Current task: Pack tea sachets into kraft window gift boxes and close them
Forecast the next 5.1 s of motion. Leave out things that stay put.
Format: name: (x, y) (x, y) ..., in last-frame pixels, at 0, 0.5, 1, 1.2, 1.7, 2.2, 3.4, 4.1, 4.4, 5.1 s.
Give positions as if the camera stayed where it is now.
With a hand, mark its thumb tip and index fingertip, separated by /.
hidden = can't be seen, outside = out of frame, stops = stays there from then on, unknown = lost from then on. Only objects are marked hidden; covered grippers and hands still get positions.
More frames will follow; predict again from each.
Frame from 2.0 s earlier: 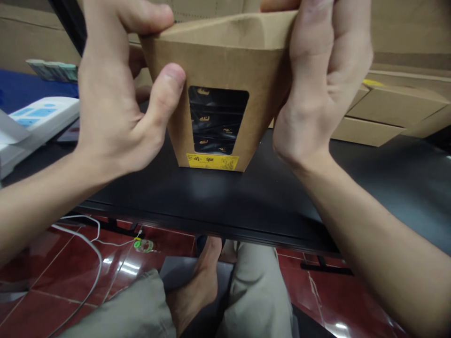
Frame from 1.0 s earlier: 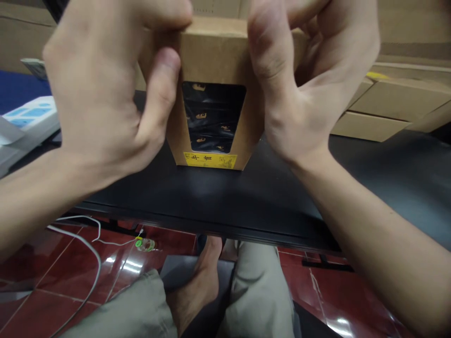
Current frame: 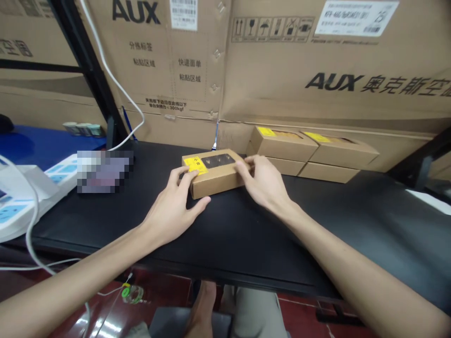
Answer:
kraft window gift box with yellow label: (214, 172) (224, 158) (230, 154) stops
bunch of black tea sachets: (218, 161) (228, 149) (233, 147) stops
left hand: (206, 196)/(199, 174) (203, 161)/(204, 151) (213, 162)/(211, 149) (214, 165)/(212, 149) (215, 170)/(212, 150) (216, 174)/(213, 151) (217, 173)/(212, 150) (215, 172)/(211, 148) (215, 173)/(212, 148) (217, 172)/(213, 152)
right hand: (236, 161)/(241, 162) (245, 178)/(242, 166) (243, 181)/(245, 165) (243, 178)/(246, 164) (242, 179)/(244, 173) (241, 179)/(243, 176) (242, 180)/(244, 175) (242, 180)/(244, 176) (241, 180)/(243, 176) (245, 175)/(251, 153)

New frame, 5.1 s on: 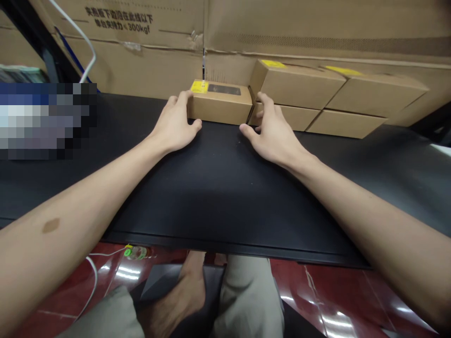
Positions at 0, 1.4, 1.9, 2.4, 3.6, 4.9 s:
kraft window gift box with yellow label: (220, 101) (204, 133) (197, 114) stops
bunch of black tea sachets: (224, 89) (208, 118) (201, 110) stops
left hand: (204, 127)/(197, 99) (173, 120)/(161, 118) (170, 113)/(162, 108) (179, 108)/(164, 111) stops
right hand: (239, 129)/(249, 99) (244, 118)/(246, 122) (243, 106)/(244, 95) (241, 109)/(245, 96) (239, 111)/(244, 96) (239, 111)/(245, 91)

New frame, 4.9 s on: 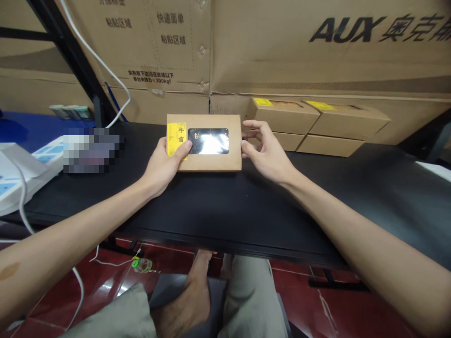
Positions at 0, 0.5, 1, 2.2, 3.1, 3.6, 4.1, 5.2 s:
kraft window gift box with yellow label: (204, 143) (205, 142) (202, 141) (216, 139) stops
bunch of black tea sachets: (209, 141) (209, 142) (207, 144) (222, 153) (220, 161) (223, 166) stops
left hand: (192, 141)/(179, 141) (193, 142)/(177, 136) (189, 145)/(174, 128) (193, 155)/(180, 138) (196, 153)/(180, 141) (198, 157)/(178, 144) (195, 156)/(173, 143) (180, 143)/(181, 131)
right hand: (235, 142)/(240, 126) (235, 142)/(246, 112) (255, 137)/(254, 120) (243, 139)/(251, 143) (246, 144)/(251, 145) (248, 145)/(254, 145) (246, 147)/(250, 149) (239, 146)/(246, 137)

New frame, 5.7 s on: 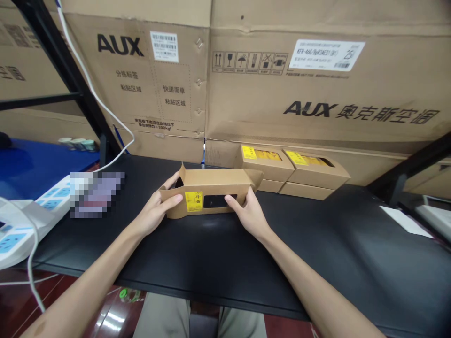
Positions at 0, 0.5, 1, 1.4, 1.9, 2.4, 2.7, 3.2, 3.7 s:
kraft window gift box with yellow label: (213, 192) (215, 190) (218, 188) (227, 188) (297, 171) (311, 161) (329, 149) (326, 138) (289, 154)
bunch of black tea sachets: (216, 201) (218, 198) (214, 198) (231, 196) (294, 176) (307, 173) (267, 201) stops
left hand: (183, 192)/(183, 172) (172, 182)/(185, 171) (168, 179)/(178, 175) (185, 181)/(198, 180) (221, 197)/(222, 187) (220, 200)/(222, 193) (222, 202)/(225, 196) (234, 216)/(235, 200) (240, 219)/(229, 188)
right hand: (226, 193)/(231, 180) (229, 191)/(231, 192) (232, 190)/(223, 191) (243, 181)/(245, 182) (287, 163)/(306, 158) (309, 152)/(334, 154) (328, 143)/(362, 144) (324, 136)/(368, 135) (272, 148)/(314, 149)

